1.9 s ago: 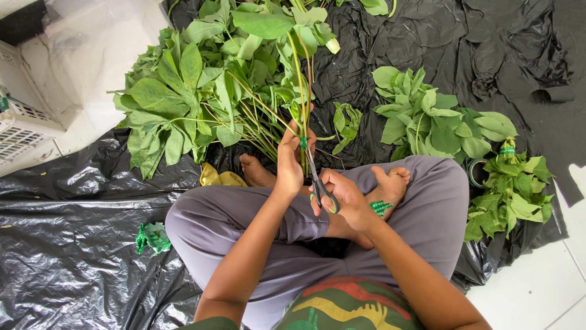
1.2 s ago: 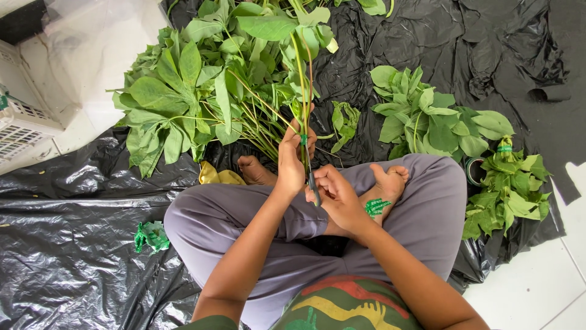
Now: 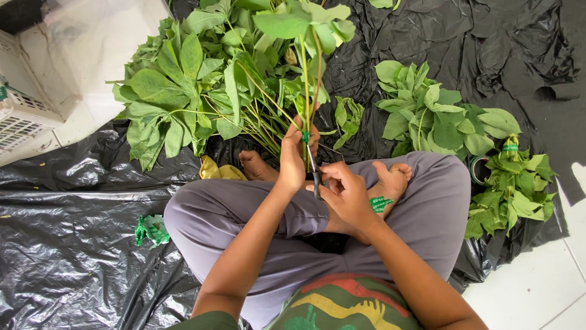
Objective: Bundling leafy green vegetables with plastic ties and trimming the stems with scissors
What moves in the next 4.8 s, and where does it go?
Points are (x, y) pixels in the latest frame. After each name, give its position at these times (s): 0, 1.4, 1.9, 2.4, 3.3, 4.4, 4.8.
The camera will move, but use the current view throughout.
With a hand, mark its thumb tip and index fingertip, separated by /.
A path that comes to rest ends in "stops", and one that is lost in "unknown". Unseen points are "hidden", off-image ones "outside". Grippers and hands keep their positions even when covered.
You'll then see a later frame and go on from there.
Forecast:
green-handled scissors: (315, 171) (358, 138) stops
leafy bunch with reddish and green stems: (309, 75) (268, 83) (257, 105) (250, 112) (264, 109) (287, 104) (277, 100)
green plastic tie: (306, 137) (336, 139) (334, 140) (323, 138) (330, 145) (355, 158) (350, 155)
left hand: (302, 133)/(313, 102) (331, 141)/(322, 110) (321, 140)/(330, 126) (310, 127)/(318, 125) (308, 131)/(315, 141) (327, 139)/(332, 148) (310, 130)/(318, 142)
right hand: (312, 184)/(319, 169) (337, 142)/(336, 130) (342, 142)/(335, 145) (309, 176)/(310, 169) (338, 147)/(337, 144) (340, 158)/(338, 153) (357, 153)/(350, 150)

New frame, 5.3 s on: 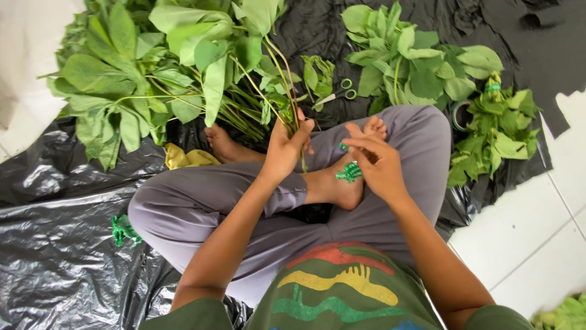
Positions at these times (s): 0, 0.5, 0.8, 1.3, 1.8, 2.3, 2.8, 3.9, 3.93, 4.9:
leafy bunch with reddish and green stems: (255, 72) (349, 100) (349, 101) (343, 93) (215, 55) (140, 50) (157, 47) hidden hidden hidden
small leafy bunch with green tie: (403, 62) (403, 62) (403, 62) (403, 62) (403, 62) (403, 62) (403, 62) (403, 62) (403, 62) (399, 49)
long leafy bunch with green tie: (447, 73) (447, 73) (447, 73) (447, 73) (447, 73) (447, 73) (447, 73) (447, 73) (447, 73) (439, 59)
green plastic tie: (343, 146) (360, 166) (369, 163) (364, 170) hidden hidden hidden hidden hidden hidden
left hand: (309, 123)/(306, 121) (354, 173)/(344, 155) (356, 167)/(343, 154) (346, 154)/(340, 149) (247, 123)/(266, 121) (200, 131)/(198, 149) (244, 144)/(240, 131) (391, 111)/(378, 112) (391, 111)/(375, 112) (400, 101)/(377, 110)
right hand: (351, 152)/(344, 144) (367, 170)/(361, 163) (370, 170)/(374, 168) (394, 161)/(398, 152) (263, 160)/(259, 141) (209, 144)/(219, 125) (326, 127)/(323, 126) (418, 113)/(409, 128) (417, 114)/(410, 129) (420, 111)/(407, 117)

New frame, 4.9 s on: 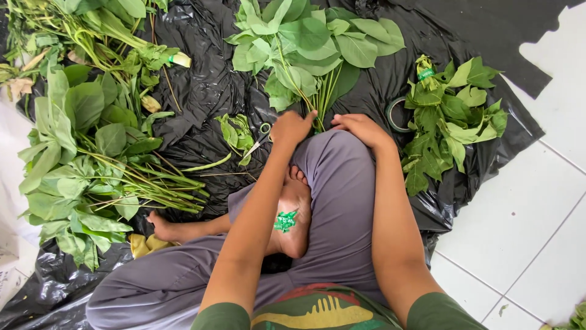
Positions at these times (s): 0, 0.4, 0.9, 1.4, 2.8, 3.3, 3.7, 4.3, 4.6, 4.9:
green-handled scissors: (259, 141) (259, 141) (259, 141) (259, 141) (255, 143) (267, 141) (273, 139) (233, 190) (192, 242) (167, 258)
small leafy bunch with green tie: (293, 62) (290, 61) (267, 65) (271, 67) (150, 154) (118, 177) (104, 195) (64, 215) (70, 205) (65, 208)
long leafy bunch with green tie: (337, 57) (332, 57) (315, 58) (320, 68) (235, 47) stops
left hand: (315, 113)/(302, 126) (313, 109)/(303, 111) (285, 105)/(288, 101) (299, 113)/(299, 109) (168, 197)/(189, 199) (173, 213)/(170, 193) (165, 215)/(157, 203) (116, 228)/(131, 215) (118, 221)/(133, 202) (113, 223)/(127, 203)
right hand: (338, 117)/(334, 122) (329, 120)/(319, 118) (329, 115)/(323, 108) (312, 128)/(317, 120) (267, 147)/(251, 139) (274, 146)/(262, 132) (275, 155)/(274, 141) (231, 218)/(224, 195) (189, 273)/(187, 248) (158, 282)/(174, 266)

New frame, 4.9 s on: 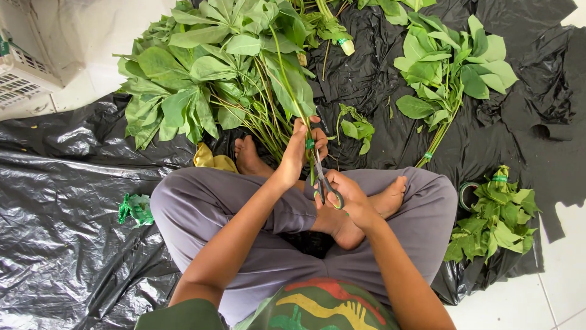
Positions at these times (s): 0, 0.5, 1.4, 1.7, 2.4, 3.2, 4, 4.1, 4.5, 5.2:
green-handled scissors: (322, 181) (321, 177) (324, 177) (353, 156) (376, 134) (370, 126) stops
small leafy bunch with green tie: (290, 90) (293, 91) (299, 83) (308, 89) (316, 98) (319, 92) (290, 91) (287, 91) (294, 105) (285, 103)
left hand: (301, 126)/(318, 120) (302, 125)/(318, 118) (305, 130)/(312, 128) (307, 124)/(315, 126) (308, 126)/(317, 133) (326, 134)/(332, 129) (311, 125)/(318, 120) (314, 129)/(320, 125) (324, 138)/(328, 132) (334, 144)/(333, 132)
right hand: (326, 192)/(321, 190) (319, 190)/(321, 185) (318, 190)/(324, 177) (352, 172)/(361, 169) (382, 149)/(388, 150) (336, 146)/(334, 142) (297, 193)/(299, 199) (304, 182)/(301, 178) (321, 156)/(326, 147) (329, 164)/(331, 177)

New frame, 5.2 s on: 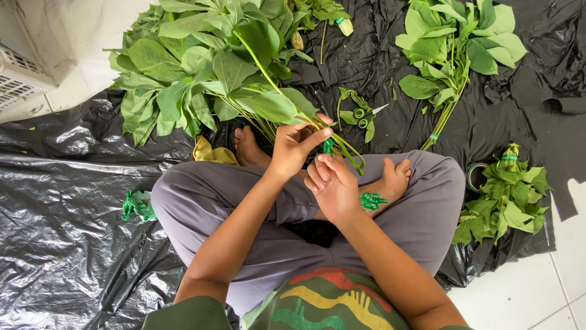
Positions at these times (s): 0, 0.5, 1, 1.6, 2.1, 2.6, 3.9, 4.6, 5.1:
small leafy bunch with green tie: (277, 93) (278, 101) (272, 114) (266, 111) (241, 122) (243, 103) (273, 96) (263, 99) (262, 98)
left hand: (331, 135)/(330, 122) (331, 133)/(330, 124) (328, 132)/(325, 125) (329, 134)/(325, 129) (332, 142)/(329, 136) (316, 129)/(307, 130) (319, 131)/(319, 140) (302, 113)/(309, 132) (299, 125)/(301, 122)
right hand: (326, 156)/(329, 170) (326, 150)/(332, 156) (326, 140)/(345, 125) (329, 147)/(329, 142) (333, 153)/(329, 150) (319, 160)/(333, 142) (335, 140)/(326, 145) (348, 132)/(352, 121) (346, 126)/(345, 120)

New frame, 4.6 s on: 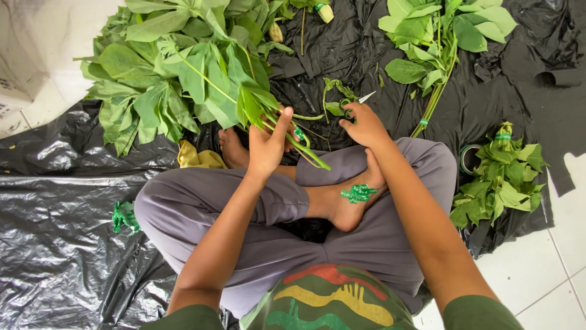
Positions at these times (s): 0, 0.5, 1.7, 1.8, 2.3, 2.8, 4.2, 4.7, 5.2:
green-handled scissors: (355, 104) (353, 102) (378, 137) (384, 148) (428, 261) outside (361, 104) (364, 106) (366, 105)
small leafy bunch with green tie: (245, 96) (246, 95) (240, 131) (238, 142) (240, 206) (259, 261) (319, 69) (317, 73) (316, 74)
left hand: (288, 108)/(297, 127) (288, 120)/(290, 117) (292, 145)/(293, 147) (296, 154)/(308, 162) (344, 225)/(351, 222) (417, 274)/(408, 262) (326, 101)/(326, 102) (321, 102)/(327, 104) (322, 97)/(329, 103)
right hand: (343, 122)/(346, 109) (340, 116)/(340, 110) (368, 155)/(389, 137) (367, 166)/(386, 144) (383, 235)/(395, 238) (432, 295)/(428, 287) (338, 87)/(330, 98) (335, 88)/(333, 103) (337, 89)/(332, 103)

